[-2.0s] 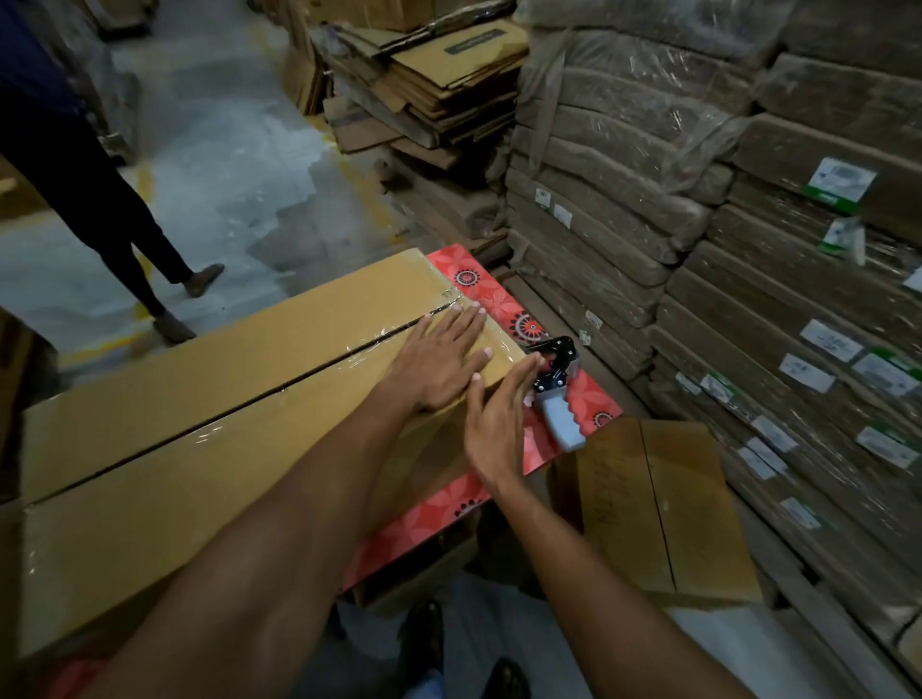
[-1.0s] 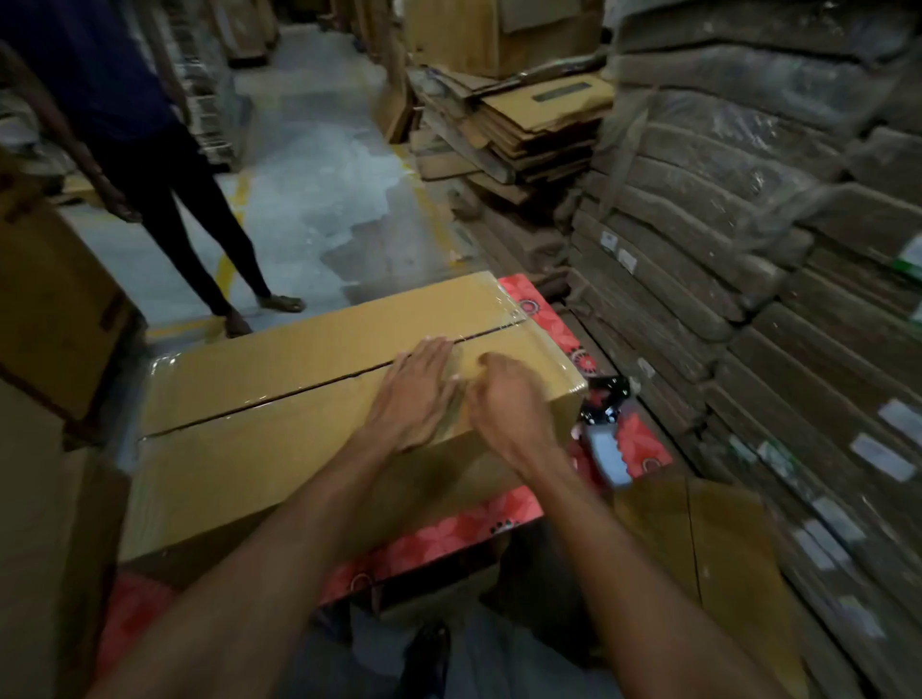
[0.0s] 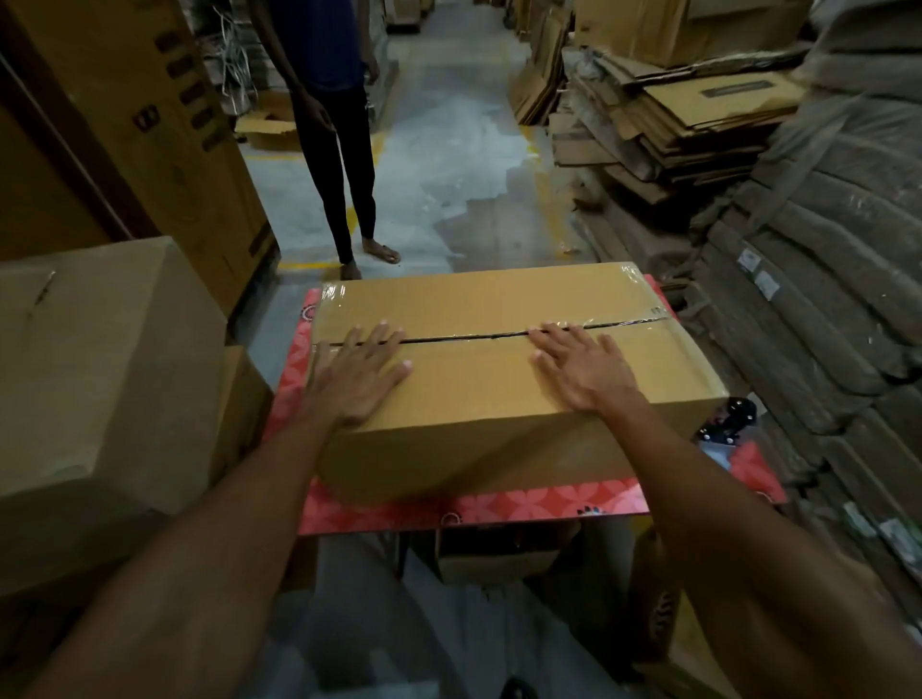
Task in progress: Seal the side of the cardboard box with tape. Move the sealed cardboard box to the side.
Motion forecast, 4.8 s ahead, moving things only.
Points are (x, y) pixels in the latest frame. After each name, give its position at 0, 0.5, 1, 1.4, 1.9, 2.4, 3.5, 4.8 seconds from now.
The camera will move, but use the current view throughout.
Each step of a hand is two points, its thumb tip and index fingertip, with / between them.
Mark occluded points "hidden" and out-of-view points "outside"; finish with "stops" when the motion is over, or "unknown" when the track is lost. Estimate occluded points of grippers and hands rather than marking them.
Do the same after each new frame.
long plain cardboard box: (497, 368) (490, 372) (494, 372) (505, 370) (495, 365) (486, 343) outside (164, 364)
left hand: (409, 362)/(401, 326) (374, 354)/(347, 327) (371, 362)/(338, 331) (430, 430)/(382, 422) (407, 390)/(344, 372) (428, 391)/(382, 393) outside (304, 338)/(293, 318)
right hand: (538, 353)/(532, 327) (623, 340)/(628, 314) (606, 403)/(642, 373) (638, 346)/(652, 343) (537, 406)/(597, 366) (546, 405)/(594, 366) outside (331, 314)/(348, 302)

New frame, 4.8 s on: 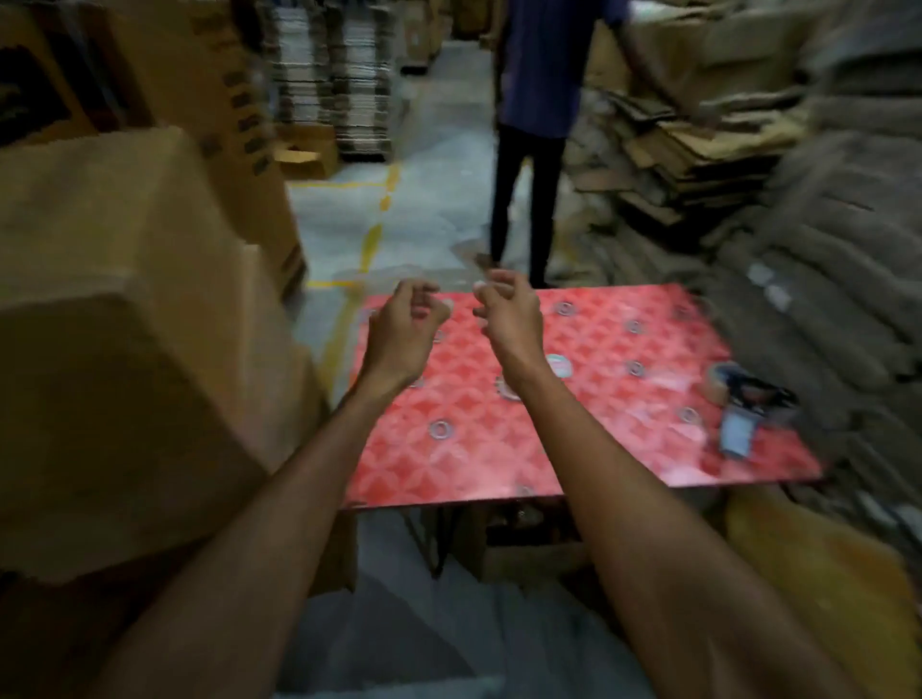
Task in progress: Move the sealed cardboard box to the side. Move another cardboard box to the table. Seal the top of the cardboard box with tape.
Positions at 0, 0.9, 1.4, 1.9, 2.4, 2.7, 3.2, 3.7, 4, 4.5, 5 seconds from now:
cardboard box with handwriting: (821, 591) (830, 589) (843, 581) outside outside (838, 331) (603, 329) (573, 350) (574, 344) (599, 357) (608, 374)
handheld tape dispenser: (749, 404) (749, 404) (749, 404) (749, 404) (749, 404) (749, 404) (749, 404) (749, 404) (751, 397) (793, 269) (639, 223)
left hand: (451, 306)/(439, 292) (793, 605)/(749, 585) (813, 593)/(774, 567) outside/(895, 537) outside (793, 382)/(711, 348) (582, 370)/(533, 358) (573, 350)/(515, 330) (594, 340)/(534, 311) (627, 359)/(581, 346) (577, 238)/(590, 265)
right hand: (476, 286)/(483, 279) (911, 641)/outside outside outside outside outside (723, 353)/(737, 334) (752, 381)/(737, 392) (712, 429)/(750, 435) (790, 327)/(783, 323) (639, 276)/(639, 274)

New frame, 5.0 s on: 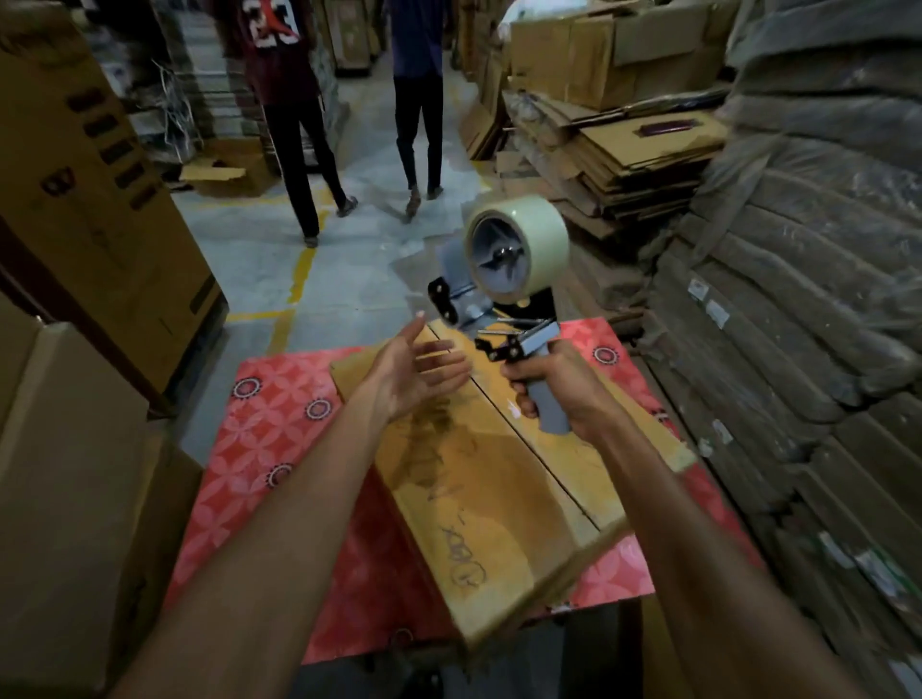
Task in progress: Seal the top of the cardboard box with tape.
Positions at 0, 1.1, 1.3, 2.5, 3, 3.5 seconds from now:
cardboard box with handwriting: (504, 468) (504, 468) (504, 468) (515, 454) (513, 453) (482, 435)
handheld tape dispenser: (507, 295) (464, 289) (463, 292) (472, 336) (502, 367) (473, 336)
left hand: (431, 319)/(453, 351) (423, 316)/(423, 318) (413, 305)/(422, 304) (428, 315)/(419, 326) (448, 317)/(439, 322) (442, 346)/(418, 291)
right hand: (502, 375)/(504, 371) (457, 348)/(463, 341) (461, 353)/(471, 356) (484, 396)/(488, 397) (530, 438)/(533, 443) (502, 386)/(489, 404)

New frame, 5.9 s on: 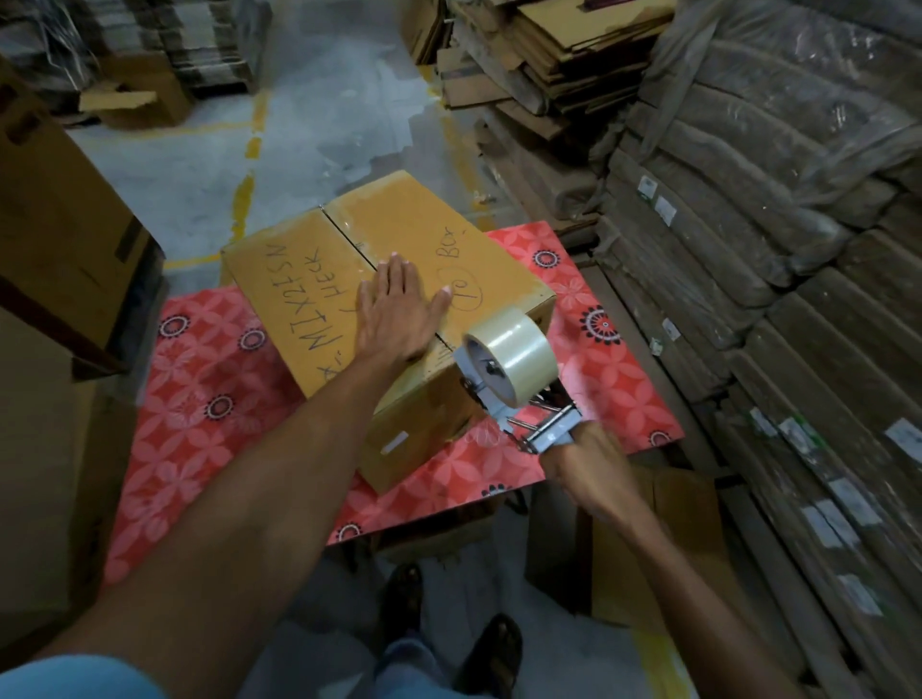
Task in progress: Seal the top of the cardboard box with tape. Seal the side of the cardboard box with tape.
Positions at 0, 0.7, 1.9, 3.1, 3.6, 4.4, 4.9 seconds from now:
cardboard box with handwriting: (392, 310) (387, 308) (392, 325) (379, 318) (383, 318) (327, 367) (329, 369)
handheld tape dispenser: (516, 386) (583, 373) (593, 364) stops
left hand: (450, 286)/(408, 262) (479, 354)/(452, 281) (322, 212)/(323, 201) (355, 262)/(357, 231) (392, 291)/(396, 257) (356, 342)/(295, 324) (459, 338)/(461, 289)
right hand: (549, 466)/(556, 474) (556, 432)/(558, 446) (331, 229)/(332, 222) (370, 313)/(380, 283) (386, 340)/(398, 304) (449, 362)/(456, 301) (556, 364)/(555, 346)

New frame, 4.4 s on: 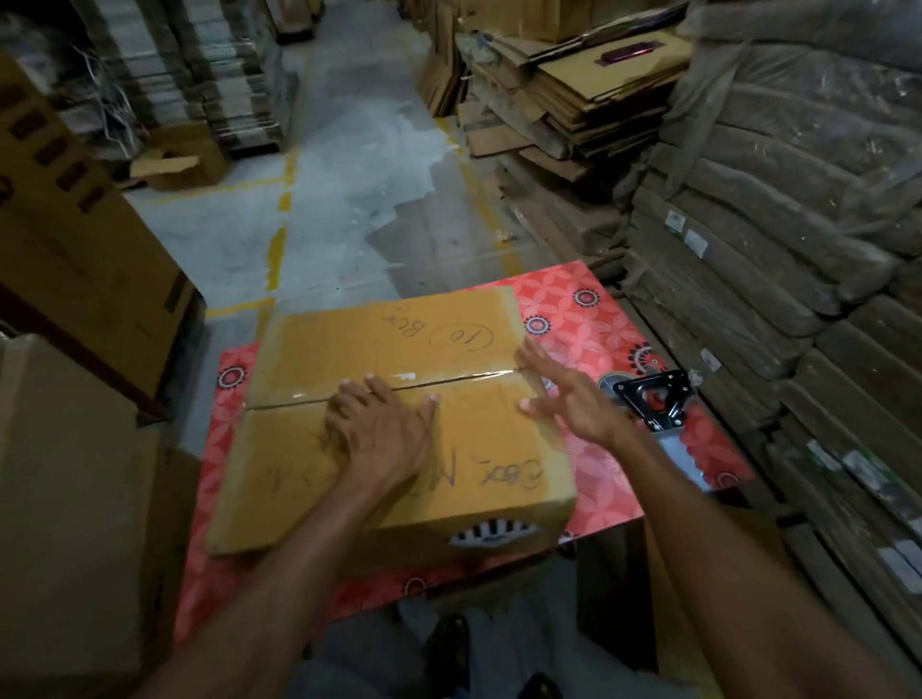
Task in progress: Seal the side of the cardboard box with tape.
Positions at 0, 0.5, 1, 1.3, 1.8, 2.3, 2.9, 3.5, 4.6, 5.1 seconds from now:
cardboard box with handwriting: (396, 418) (403, 420) (420, 404) (427, 407) (436, 398) (436, 398) (440, 396) (449, 402) (436, 415) (420, 397)
handheld tape dispenser: (655, 408) (655, 408) (646, 401) (645, 298) (564, 244) (562, 253) (563, 274) (543, 270) (565, 304) (537, 266)
left hand: (428, 393)/(367, 377) (531, 386)/(527, 337) (552, 364)/(540, 318) (562, 343)/(550, 315) (511, 271)/(516, 277) (489, 260)/(517, 280) (499, 252)/(497, 258) (496, 270)/(493, 274) (522, 292)/(513, 267) (501, 288)/(492, 247)
right hand: (520, 410)/(521, 349) (624, 408)/(620, 389) (644, 436)/(652, 451) (646, 357)/(643, 358) (551, 319)/(548, 311) (541, 323)/(549, 316) (545, 346)/(546, 338) (539, 336)/(542, 335) (578, 381)/(582, 381) (566, 312)/(554, 311)

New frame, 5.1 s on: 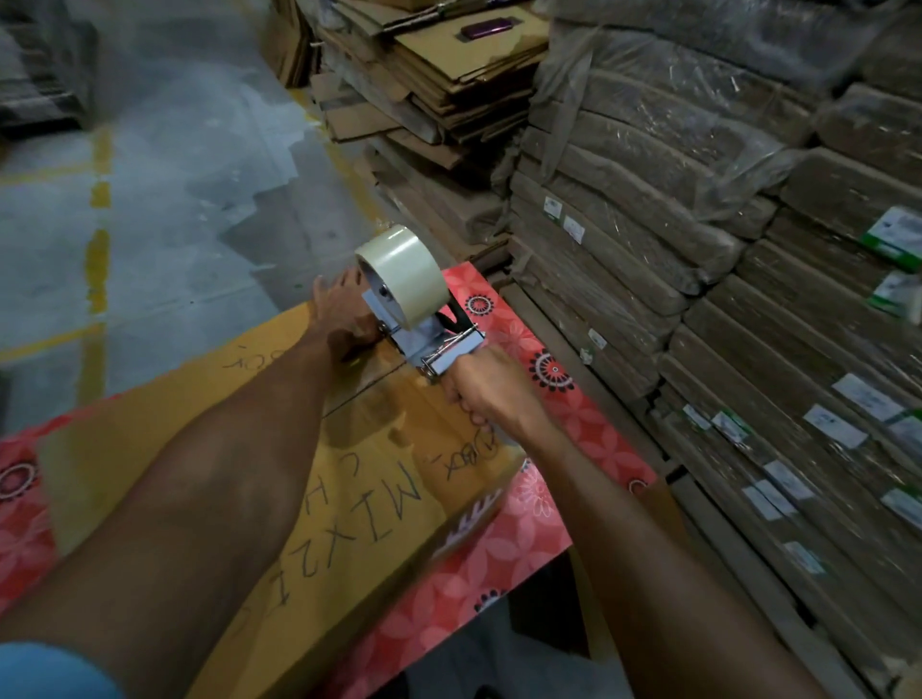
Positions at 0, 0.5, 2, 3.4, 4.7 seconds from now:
cardboard box with handwriting: (295, 476) (288, 465) (279, 455) (279, 463) (290, 455)
handheld tape dispenser: (418, 310) (491, 367) (552, 442) (598, 459) (542, 400)
left hand: (381, 322)/(363, 271) (402, 292)/(375, 268) (481, 372)/(476, 366) (523, 437)/(499, 418) (364, 277)/(373, 265)
right hand: (460, 368)/(445, 372) (526, 432)/(520, 459) (573, 560)/(581, 571) (566, 537)/(563, 542) (350, 306)/(372, 270)

